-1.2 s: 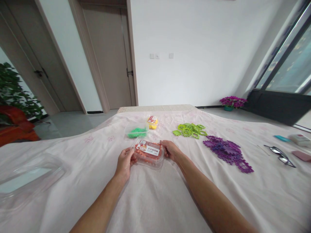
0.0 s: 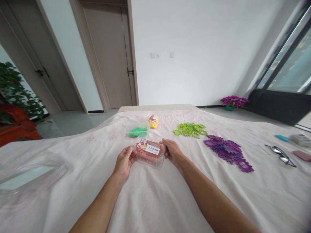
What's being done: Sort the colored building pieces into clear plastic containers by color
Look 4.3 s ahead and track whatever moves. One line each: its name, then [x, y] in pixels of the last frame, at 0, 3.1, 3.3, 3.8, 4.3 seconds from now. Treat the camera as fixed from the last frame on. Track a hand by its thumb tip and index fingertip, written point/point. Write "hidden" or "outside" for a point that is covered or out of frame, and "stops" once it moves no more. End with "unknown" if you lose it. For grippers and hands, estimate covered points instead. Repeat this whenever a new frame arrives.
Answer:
clear container of orange pieces: [149, 155] [164, 125] stops
clear lid with printed label: [149, 148] [163, 122] stops
left hand: [133, 147]/[132, 150] [147, 156]/[151, 154] [146, 156]/[150, 154] [139, 156]/[144, 152] [79, 161]/[82, 152]
right hand: [162, 140]/[160, 145] [161, 129]/[165, 121] [166, 136]/[172, 124] [177, 140]/[181, 136] [178, 139]/[180, 139]

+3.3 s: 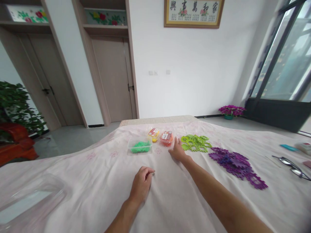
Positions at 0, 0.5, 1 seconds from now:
left hand: [150, 174]/[155, 172] [143, 174]/[148, 169] [79, 184]/[83, 172]
right hand: [170, 150]/[175, 137] [181, 154]/[185, 149] [181, 153]/[183, 153]

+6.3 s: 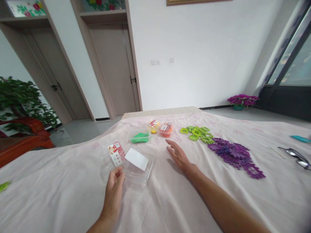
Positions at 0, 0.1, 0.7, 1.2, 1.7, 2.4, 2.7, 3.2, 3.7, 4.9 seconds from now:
clear plastic tray: [138, 172] [138, 172] [162, 167] [161, 170] [163, 169] [165, 168] [164, 168] [162, 171] [161, 171] [160, 172]
clear lid with white label: [137, 159] [137, 159] [159, 155] [178, 128] [249, 133] [230, 139] [223, 141] [209, 145] hidden [221, 152]
pile of purple building pieces: [234, 155] [234, 155] [234, 155] [234, 155] [234, 155] [234, 155] [234, 155] [226, 167] [228, 168] [213, 169]
left hand: [123, 171]/[121, 168] [125, 170]/[122, 168] [152, 157]/[151, 152] [148, 157]/[150, 153] stops
right hand: [168, 148]/[166, 141] [162, 151]/[159, 143] [165, 156]/[162, 146] [184, 133]/[184, 135] [251, 136]/[251, 135] [249, 142]/[244, 139] [237, 142]/[230, 140] [221, 147]/[214, 145] unknown

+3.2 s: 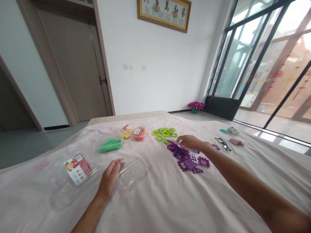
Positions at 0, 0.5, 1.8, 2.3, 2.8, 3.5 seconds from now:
clear lid with white label: [174, 142] hidden [182, 147] [187, 148] [193, 149] [192, 150]
pile of purple building pieces: [186, 158] [187, 159] [178, 162] [174, 164] [171, 165] [161, 155]

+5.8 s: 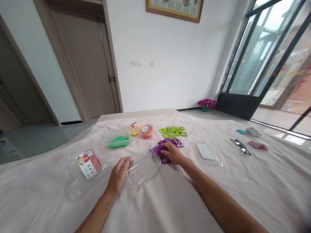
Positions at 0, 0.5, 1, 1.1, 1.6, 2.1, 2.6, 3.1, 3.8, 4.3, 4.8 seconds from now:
purple toothed frame piece: hidden hidden hidden hidden hidden hidden [163, 156] [159, 149] [144, 167] stops
right hand: [162, 151]/[161, 151] [161, 142]/[163, 144] [148, 161]/[144, 152] [152, 154]/[148, 147] [163, 155]/[157, 146] [165, 144]/[163, 145] [164, 149]/[166, 148] [158, 146]/[162, 153] [165, 156]/[164, 151] [169, 155]/[163, 150] [163, 158]/[158, 151]

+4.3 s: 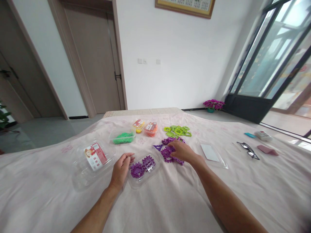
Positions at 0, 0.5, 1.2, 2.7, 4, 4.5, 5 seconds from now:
purple building piece: [168, 153] [166, 153] [150, 160] [151, 160] hidden hidden hidden
purple building piece: hidden hidden [182, 159] [168, 157] [152, 164] stops
left hand: [130, 157]/[133, 155] [130, 157]/[133, 155] [130, 157]/[133, 155] [131, 157]/[133, 155] [135, 158]/[139, 156] stops
right hand: [173, 154]/[167, 149] [167, 156]/[162, 149] [151, 162]/[150, 149] [172, 165]/[169, 155] [153, 162]/[149, 154] [156, 160]/[156, 162] [156, 155]/[153, 154]

